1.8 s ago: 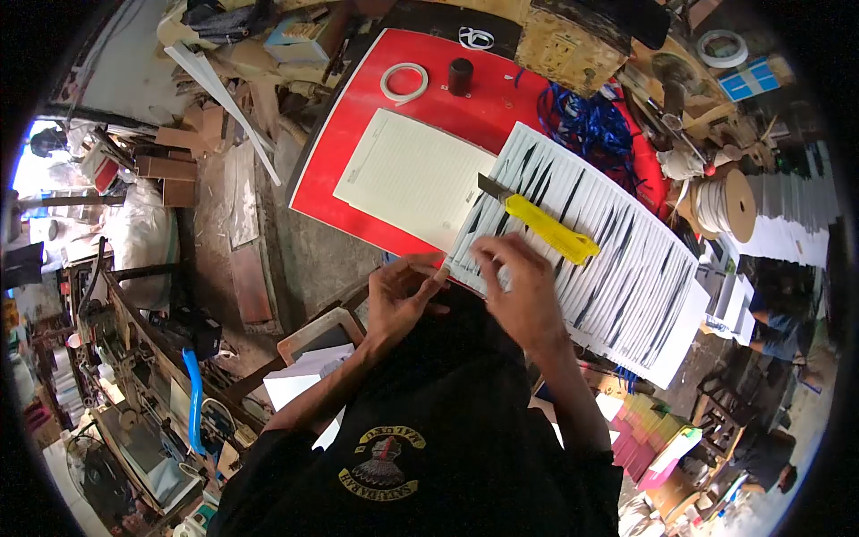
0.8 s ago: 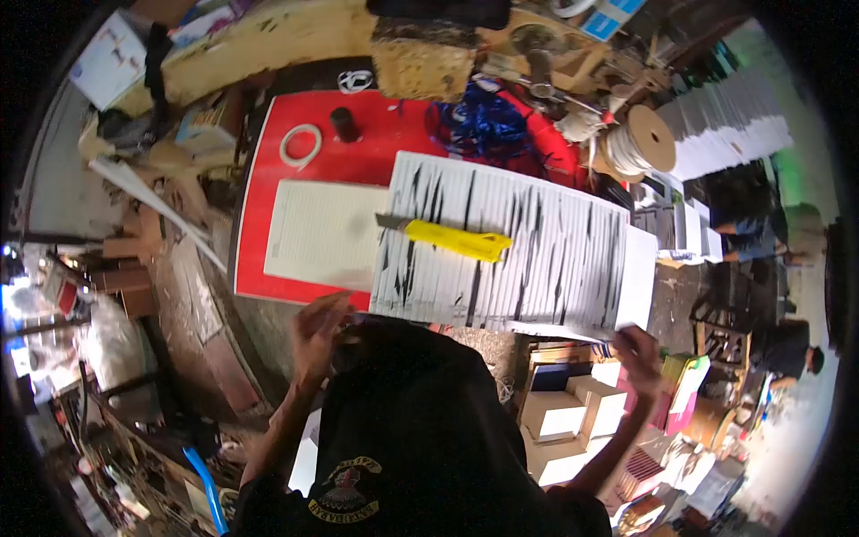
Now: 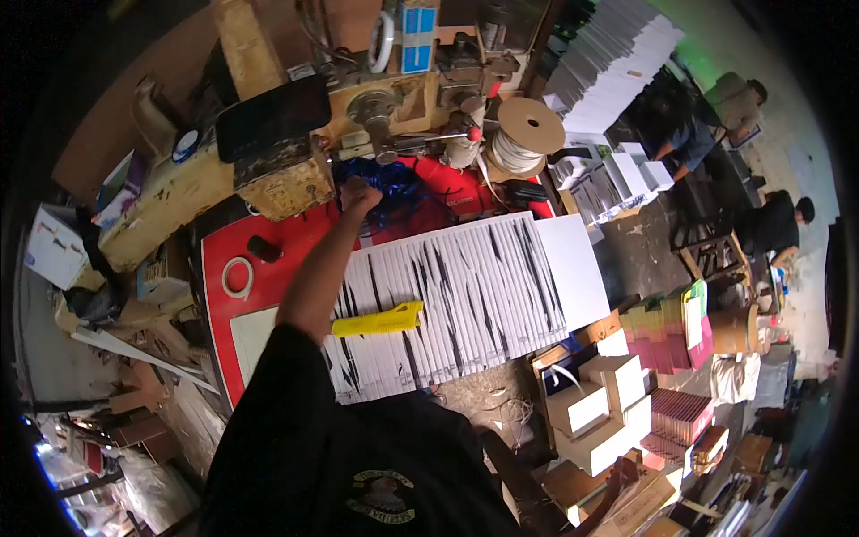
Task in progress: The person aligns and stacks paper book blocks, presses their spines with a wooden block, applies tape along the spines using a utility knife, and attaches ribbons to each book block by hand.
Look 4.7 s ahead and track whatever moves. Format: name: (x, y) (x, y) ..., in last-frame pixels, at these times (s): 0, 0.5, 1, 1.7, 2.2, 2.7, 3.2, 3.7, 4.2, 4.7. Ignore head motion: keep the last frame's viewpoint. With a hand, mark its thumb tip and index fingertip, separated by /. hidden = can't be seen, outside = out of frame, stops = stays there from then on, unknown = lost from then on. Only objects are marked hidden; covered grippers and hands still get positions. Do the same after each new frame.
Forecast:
small bunch of blue ribbons: (376, 192) (453, 265) (462, 278) (440, 277) stops
blue ribbon: hidden hidden (539, 256) (696, 260) (583, 374) (582, 376) (569, 372) (578, 377) (584, 347) (580, 329)
left hand: (377, 187)/(367, 187) (437, 280)/(440, 264) (415, 285)/(417, 274) (413, 287)/(407, 272) (576, 362)/(576, 366) (574, 409)/(569, 408) (556, 401)/(553, 401) (568, 402)/(566, 398) (580, 361)/(576, 351) (565, 302)/(567, 293)
right hand: (610, 461)/(610, 462) (487, 319)/(492, 306) (518, 256)/(517, 256) (694, 286)/(694, 269) (582, 418)/(577, 401) (592, 403)/(586, 387) (575, 364)/(593, 321) (591, 360)/(578, 366) (583, 365)/(579, 362) (572, 343)/(566, 341)

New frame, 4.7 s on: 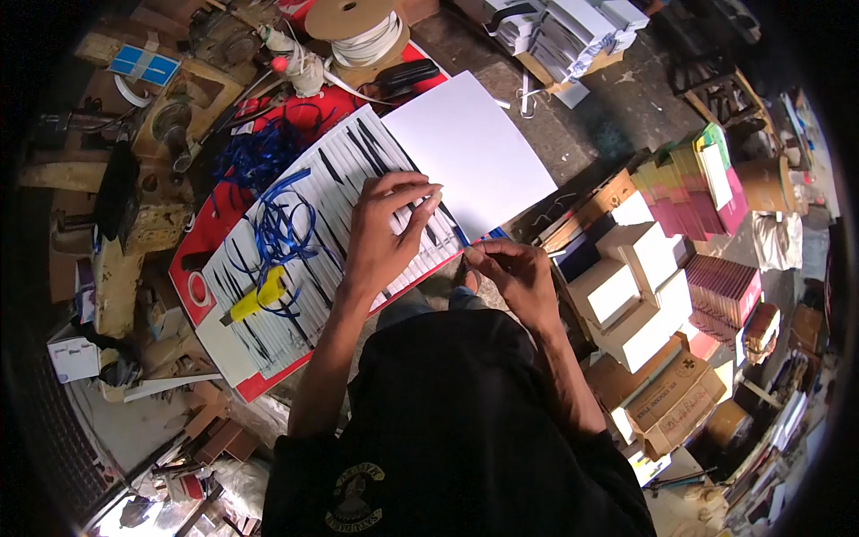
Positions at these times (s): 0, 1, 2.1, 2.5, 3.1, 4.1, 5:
small bunch of blue ribbons: (282, 228) (280, 224) (299, 203) (271, 226) (285, 218) (303, 205) (283, 218)
blue ribbon: hidden hidden (466, 307) (600, 287) (451, 243) stops
left hand: (432, 204)/(435, 189) (331, 244)/(321, 244) (330, 230)/(334, 228) (347, 176)/(346, 173) (420, 227)/(423, 209) (327, 197)/(315, 181) (372, 258)/(379, 237)
right hand: (473, 255)/(470, 251) (511, 256)/(513, 243) (612, 400)/(603, 378) (612, 385)/(606, 364) (466, 256)/(461, 258) (487, 261)/(487, 255) (760, 368)/(739, 394)

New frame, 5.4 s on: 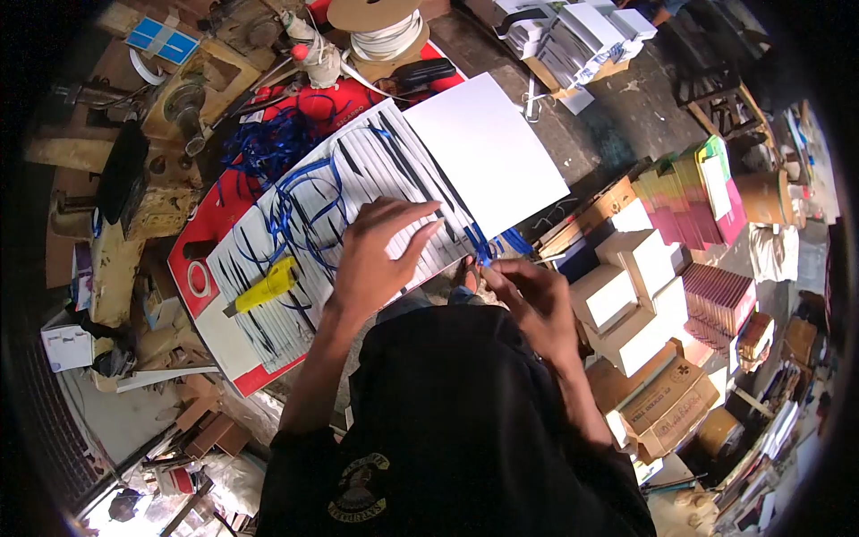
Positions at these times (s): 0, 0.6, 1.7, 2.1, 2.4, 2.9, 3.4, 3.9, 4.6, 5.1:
blue ribbon: (485, 256) (466, 242) stops
blue ribbon: hidden hidden (333, 180) (474, 254) (477, 284) (457, 247) stops
blue ribbon: hidden hidden hidden hidden hidden hidden hidden (331, 232) (445, 352) (454, 258)
left hand: (428, 227)/(431, 206) (445, 222)/(447, 201) (334, 202)/(326, 197) (436, 303)/(432, 291) (473, 325)/(464, 306) (432, 228)/(429, 206) (447, 245)/(431, 201) (345, 226)/(332, 215) (410, 338)/(419, 324) (423, 222)/(426, 204)
right hand: (491, 280)/(487, 277) (478, 261)/(472, 261) (453, 265)/(451, 254) (520, 197)/(488, 194) (498, 265)/(492, 262) (472, 271)/(466, 264) (475, 272)/(467, 264) (479, 272)/(482, 256) (471, 391)/(457, 349) (465, 278)/(464, 275)

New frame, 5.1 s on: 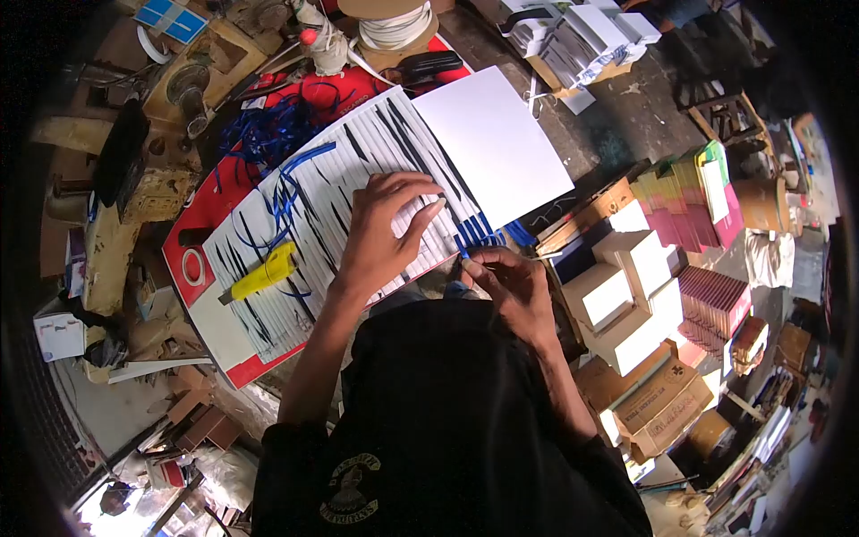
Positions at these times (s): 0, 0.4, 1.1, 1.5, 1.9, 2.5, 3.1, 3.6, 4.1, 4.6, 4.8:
small bunch of blue ribbons: (285, 192) (285, 192) (285, 192) (284, 193) (284, 187) (376, 199) (295, 162) (326, 222) stops
blue ribbon: hidden hidden hidden hidden hidden (424, 141) (601, 324) (515, 315) (503, 336) (487, 342) (483, 336)
left hand: (430, 209)/(434, 191) (438, 213)/(436, 193) (447, 230)/(436, 192) (299, 164)/(289, 157) (291, 135)/(283, 131) (353, 166)/(351, 157) (276, 165)/(277, 154) (480, 359)/(485, 332) (474, 326)/(475, 320) (488, 368)/(481, 314) (486, 354)/(480, 321)
right hand: (471, 267)/(469, 265) (468, 264)/(466, 256) (472, 263)/(470, 255) (481, 265)/(482, 255) (403, 239)/(396, 221) (373, 158)/(371, 145) (603, 320)/(600, 312) (522, 299)/(526, 247) (510, 318)/(498, 267) (484, 327)/(489, 276) (488, 314)/(498, 275)

